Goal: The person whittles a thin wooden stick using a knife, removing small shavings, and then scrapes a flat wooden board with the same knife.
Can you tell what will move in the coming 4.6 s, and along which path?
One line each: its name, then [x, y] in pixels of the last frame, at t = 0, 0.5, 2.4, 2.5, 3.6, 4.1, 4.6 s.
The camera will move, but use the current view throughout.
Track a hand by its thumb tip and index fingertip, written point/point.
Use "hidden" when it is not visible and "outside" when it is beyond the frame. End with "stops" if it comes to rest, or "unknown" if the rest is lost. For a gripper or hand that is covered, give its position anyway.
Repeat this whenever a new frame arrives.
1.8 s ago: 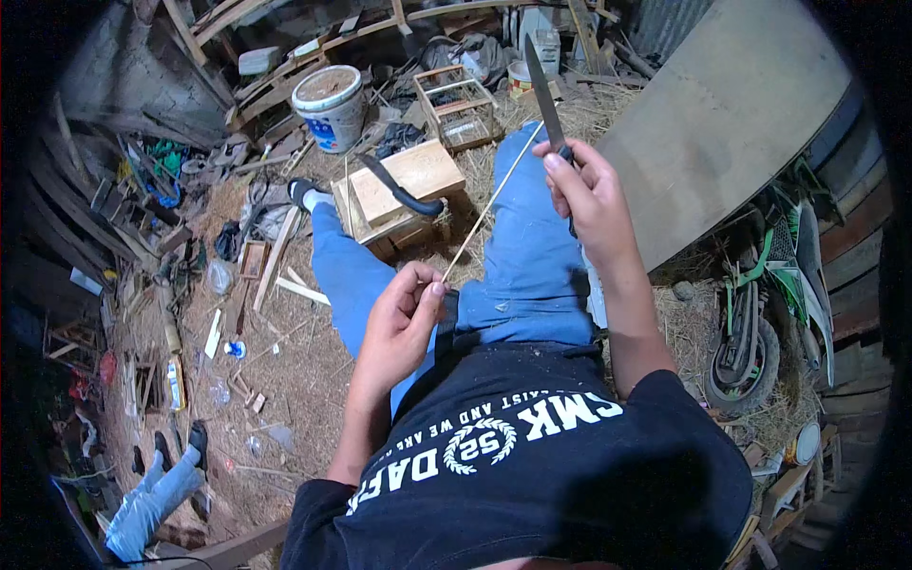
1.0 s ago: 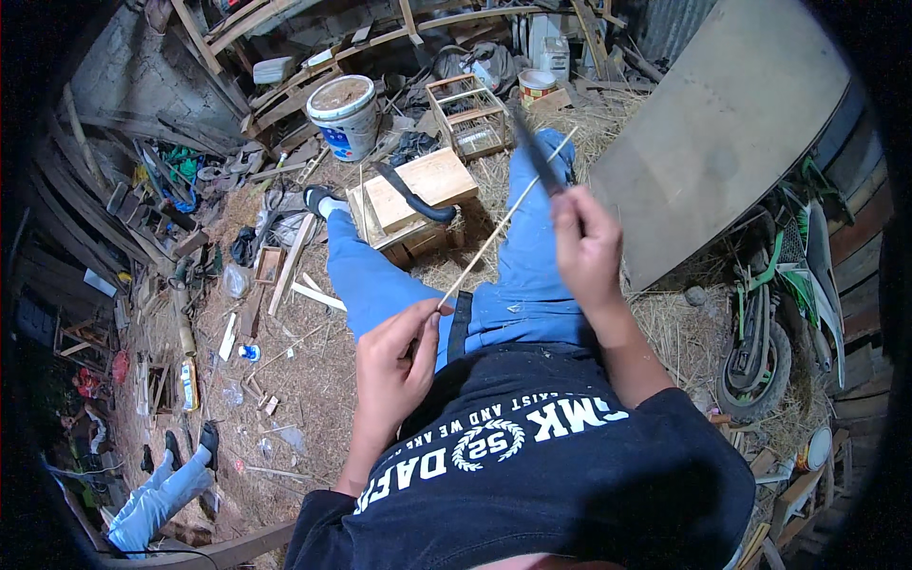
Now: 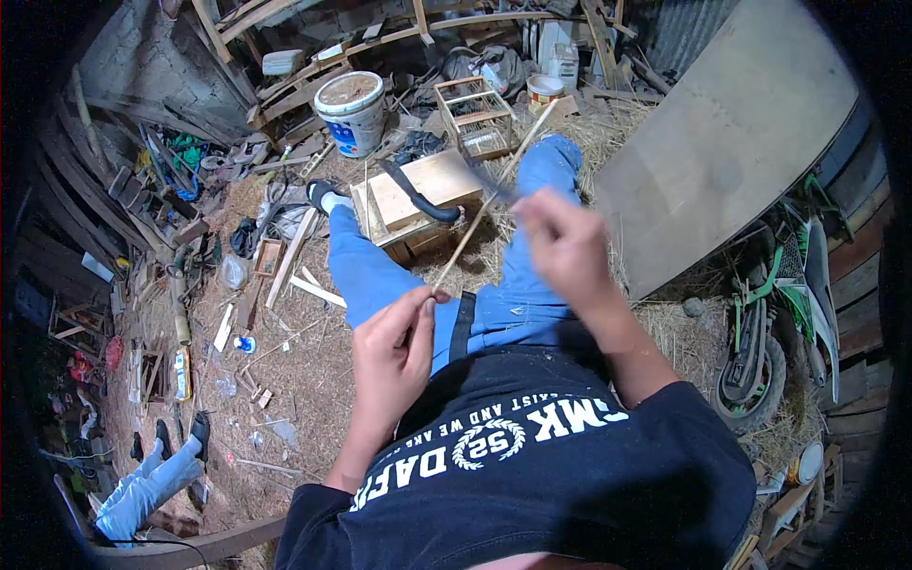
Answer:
thin wooden stick: [494, 195] [482, 188] [468, 182] [469, 183] [463, 180] [455, 180] [471, 180]
straight steel knife with black handle: [499, 190] [459, 216] [449, 233] [465, 207] [458, 210] [453, 192] [482, 135]
left hand: [428, 305]/[435, 296] [425, 292]/[437, 286] [434, 291]/[455, 312] [435, 292]/[455, 314] [432, 292]/[449, 310] [432, 288]/[451, 304] [435, 289]/[449, 302]
right hand: [522, 195]/[535, 211] [493, 218]/[513, 231] [484, 224]/[504, 231] [494, 204]/[512, 214] [486, 211]/[505, 217] [478, 215]/[496, 221] [483, 195]/[496, 203]

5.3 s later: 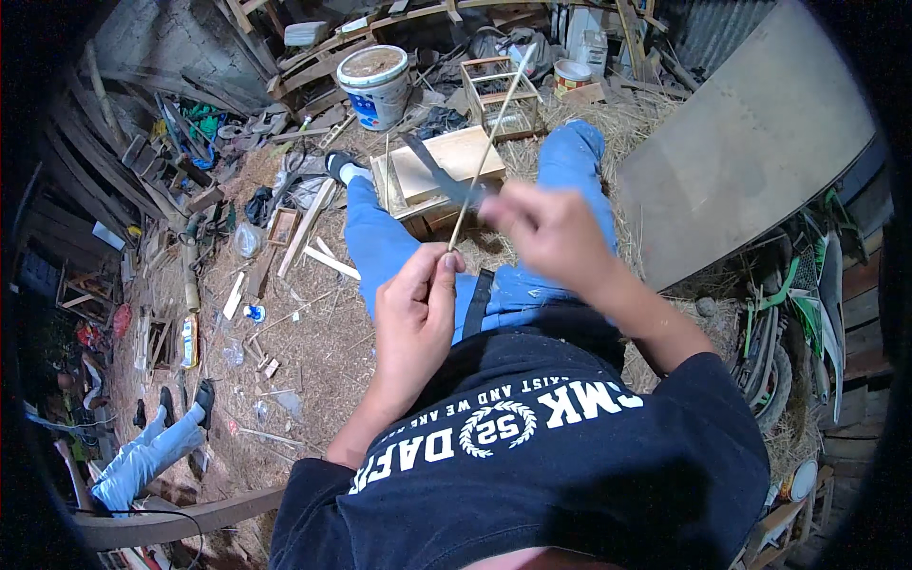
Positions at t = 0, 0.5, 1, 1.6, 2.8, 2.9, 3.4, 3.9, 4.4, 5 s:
thin wooden stick: [490, 145] [492, 145] [490, 156] [496, 151] [372, 180] [344, 164] [352, 179] [414, 162] [488, 232] [496, 239]
straight steel knife with black handle: [467, 197] [499, 125] [485, 152] [471, 178] [540, 169] [535, 176] [535, 178] [577, 165] [618, 165] [635, 145]
left hand: [448, 262]/[458, 269] [439, 260]/[443, 256] [440, 262]/[442, 259] [447, 259]/[447, 250] [395, 199]/[404, 191] [395, 197]/[402, 189] [406, 197]/[412, 187] [440, 225]/[423, 198] [462, 241]/[460, 233] [479, 250]/[477, 252]
right hand: [489, 207]/[509, 211] [498, 182]/[521, 193] [503, 186]/[525, 200] [487, 209]/[504, 220] [534, 196]/[532, 205] [525, 212]/[521, 213] [522, 215]/[511, 225] [551, 200]/[549, 206] [601, 204]/[603, 210] [615, 183]/[613, 180]

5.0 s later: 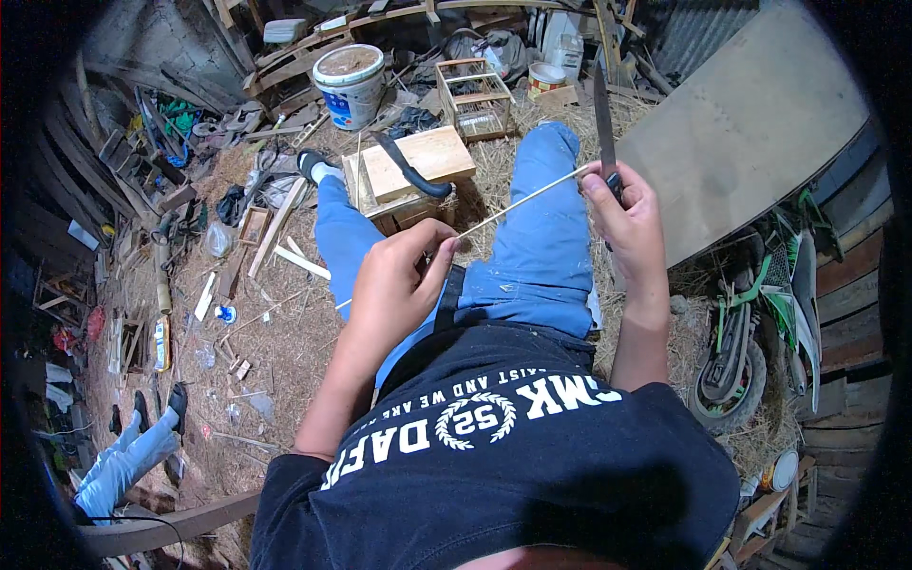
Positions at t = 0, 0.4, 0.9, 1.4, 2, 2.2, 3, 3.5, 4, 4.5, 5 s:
thin wooden stick: [467, 232] [465, 230] [477, 209] [474, 219] [483, 219] [474, 215] [484, 222] [487, 225] [501, 186] [522, 171] [529, 220]
straight steel knife with black handle: [607, 142] [542, 157] [463, 223] [510, 156] [499, 153] [503, 157] [576, 101] [590, 100] [531, 149] [506, 194] [602, 88]
left hand: [450, 243]/[448, 245] [465, 239]/[463, 248] [468, 235]/[480, 237] [471, 246]/[480, 256] [475, 246]/[482, 255] [470, 243]/[479, 252] [470, 252]/[479, 256] [483, 240]/[489, 235] [490, 186]/[502, 210] [508, 205]/[515, 219] [507, 237]/[511, 243]
right hand: [586, 179]/[584, 176] [561, 204]/[562, 177] [516, 246]/[494, 222] [552, 195]/[529, 173] [539, 203]/[517, 186] [548, 193]/[528, 175] [558, 133]/[549, 140] [556, 137]/[548, 140] [551, 171]/[546, 186] [527, 215]/[568, 196] [598, 123]/[620, 148]

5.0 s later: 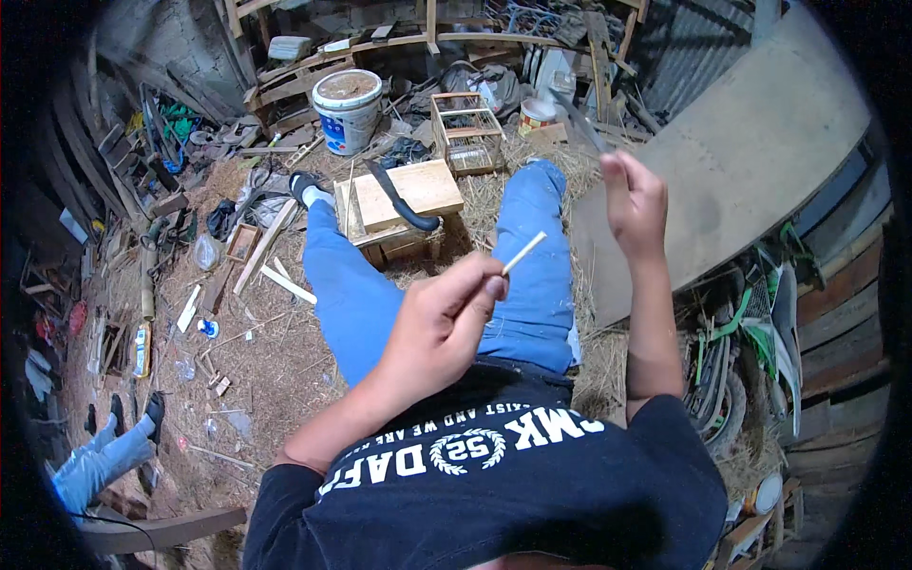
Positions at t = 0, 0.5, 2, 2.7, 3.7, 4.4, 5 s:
thin wooden stick: [513, 261] [506, 221] [499, 222] [505, 229] [518, 240] [463, 253] [492, 231]
straight steel knife with black handle: [589, 134] [480, 250] [474, 253] [473, 260] [489, 271] [532, 163] [467, 257]
left hand: [491, 276]/[495, 282] [481, 269]/[494, 264] [472, 270]/[485, 278] [472, 281]/[482, 284] [489, 286]/[500, 293] [452, 282]/[461, 288] [469, 277]/[478, 286]
right hand: [582, 168]/[602, 192] [498, 261]/[551, 249] [492, 266]/[551, 251] [501, 252]/[560, 244] [501, 293]/[560, 268] [538, 191]/[572, 213] [480, 277]/[535, 264]

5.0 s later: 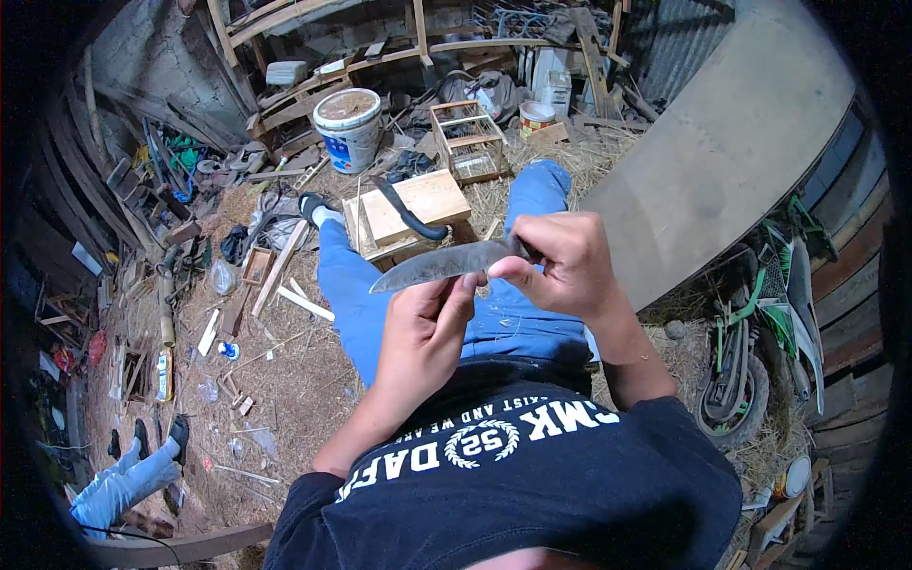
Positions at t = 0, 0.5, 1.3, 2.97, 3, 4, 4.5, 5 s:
thin wooden stick: [490, 231] [474, 259] [483, 251] [500, 236] [499, 237] [474, 236] [481, 225] [479, 229]
straight steel knife with black handle: [467, 258] [500, 230] [549, 179] [478, 258] [478, 258] [504, 206] [472, 241] [464, 248]
left hand: [471, 278]/[481, 285] [471, 275]/[481, 278] [479, 279]/[486, 279] [485, 280]/[494, 284] [484, 282]/[492, 286] [462, 252]/[477, 253] [466, 250]/[481, 246] [469, 258]/[481, 251]
right hand: [481, 276]/[536, 259] [518, 247]/[556, 241] [555, 205]/[581, 221] [497, 277]/[552, 268] [496, 277]/[551, 268] [525, 224]/[538, 252] [497, 258]/[536, 269] [486, 268]/[543, 267]

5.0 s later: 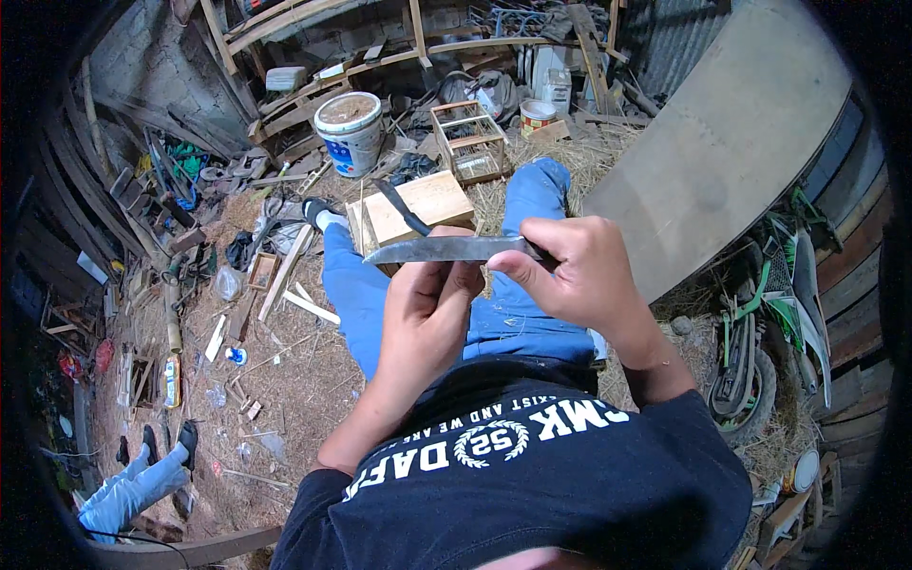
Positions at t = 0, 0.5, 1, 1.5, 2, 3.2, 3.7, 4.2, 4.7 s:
thin wooden stick: [479, 229] [449, 247] [478, 233] [483, 235] [469, 252] [461, 234] [477, 227] [471, 229] [440, 238]
straight steel knife with black handle: [465, 249] [506, 191] [481, 249] [467, 253] [491, 191] [492, 188] [475, 243] [465, 245] [536, 177]
left hand: [470, 259]/[482, 251] [449, 263]/[461, 265] [466, 254]/[484, 261] [474, 260]/[484, 256] [464, 283]/[474, 283] [453, 256]/[464, 259] [467, 252]/[480, 252] [460, 262]/[470, 252] [442, 249]/[452, 253]
right hand: [487, 269]/[545, 266] [537, 194]/[574, 220] [503, 263]/[548, 268] [489, 270]/[545, 268] [515, 202]/[557, 220] [518, 200]/[560, 217] [498, 256]/[548, 261] [481, 259]/[537, 256] [543, 189]/[565, 214]

